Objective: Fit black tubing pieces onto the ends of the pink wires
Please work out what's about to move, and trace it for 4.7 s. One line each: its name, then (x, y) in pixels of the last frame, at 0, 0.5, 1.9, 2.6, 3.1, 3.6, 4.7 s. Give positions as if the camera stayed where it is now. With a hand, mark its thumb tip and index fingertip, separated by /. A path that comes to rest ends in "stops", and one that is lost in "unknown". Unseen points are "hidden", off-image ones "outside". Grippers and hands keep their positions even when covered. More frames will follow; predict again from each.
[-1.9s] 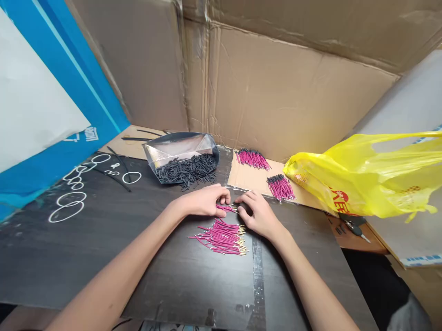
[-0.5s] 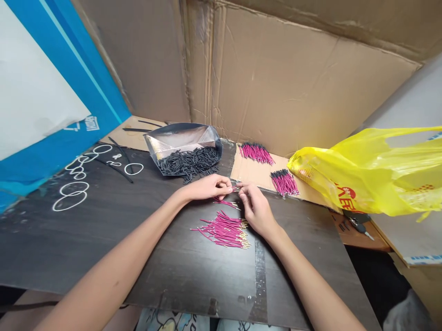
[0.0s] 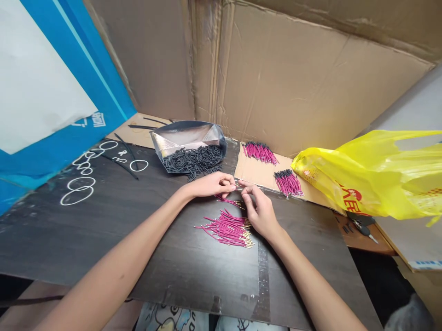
small bunch of pink wires: (236, 187) (235, 188) (236, 200) (237, 197) (237, 196) (235, 198) (220, 162)
left hand: (239, 190)/(232, 194) (237, 190)/(232, 193) (237, 201)/(232, 203) (239, 198)/(236, 202) (239, 193)/(234, 200) (237, 197)/(230, 204) (224, 165)/(225, 169)
right hand: (246, 196)/(243, 199) (243, 197)/(241, 201) (241, 197)/(240, 196) (241, 197)/(241, 199) (244, 195)/(240, 196) (240, 199)/(236, 199) (222, 186)/(221, 185)

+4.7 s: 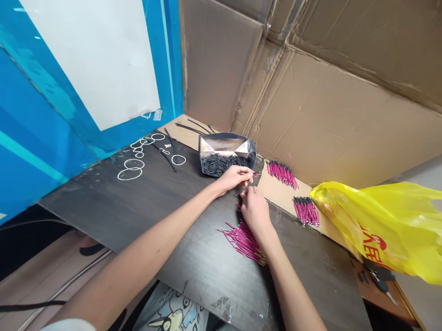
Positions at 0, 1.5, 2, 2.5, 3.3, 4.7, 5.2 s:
small bunch of pink wires: (251, 174) (267, 199) (266, 203) (267, 205) (266, 203) (259, 176) (254, 175)
left hand: (256, 177)/(254, 181) (271, 203)/(264, 208) (267, 205)/(262, 209) (267, 209)/(260, 211) (268, 204)/(262, 208) (262, 180)/(258, 183) (258, 177)/(253, 179)
right hand: (245, 195)/(244, 194) (278, 208)/(275, 205) (274, 209)/(273, 206) (272, 210)/(273, 206) (274, 210)/(274, 206) (272, 211)/(267, 205) (232, 214)/(231, 202)

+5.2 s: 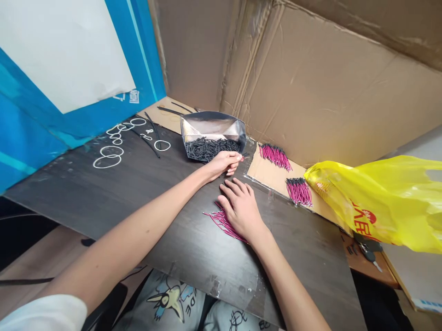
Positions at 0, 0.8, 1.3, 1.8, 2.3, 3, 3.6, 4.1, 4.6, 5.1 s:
small bunch of pink wires: (242, 158) (254, 177) stops
left hand: (246, 160)/(242, 162) (257, 179)/(249, 183) (256, 178)/(248, 183) (256, 179)/(247, 184) (255, 178)/(249, 184) stops
right hand: (219, 198)/(219, 187) (265, 184)/(265, 184) (265, 184)/(266, 183) (265, 184)/(265, 184) (264, 184)/(266, 184) (265, 183)/(268, 184) (262, 184)/(263, 186) (260, 184)/(260, 176) stops

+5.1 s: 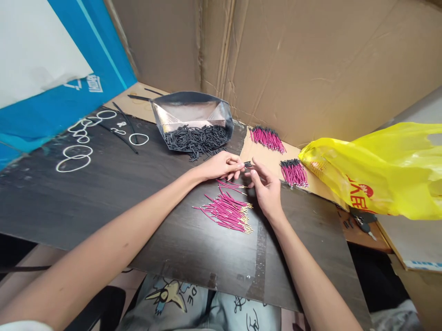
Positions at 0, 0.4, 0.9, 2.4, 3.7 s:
left hand: (246, 168)/(241, 174) (246, 169)/(240, 174) (245, 169)/(241, 174) (254, 165)/(251, 172) (253, 160)/(254, 165)
right hand: (252, 173)/(252, 159) (251, 173)/(247, 165) (252, 175)/(245, 166) (252, 171)/(251, 164) (250, 173)/(246, 171)

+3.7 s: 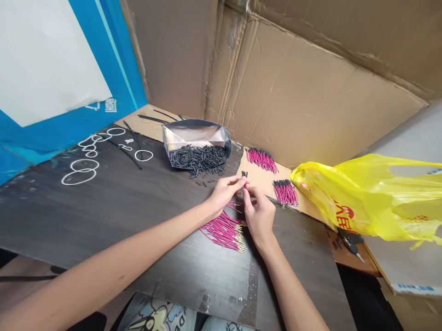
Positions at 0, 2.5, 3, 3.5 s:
left hand: (249, 180)/(250, 184) (229, 187)/(234, 187) (194, 159)/(198, 156) (195, 160)/(198, 158)

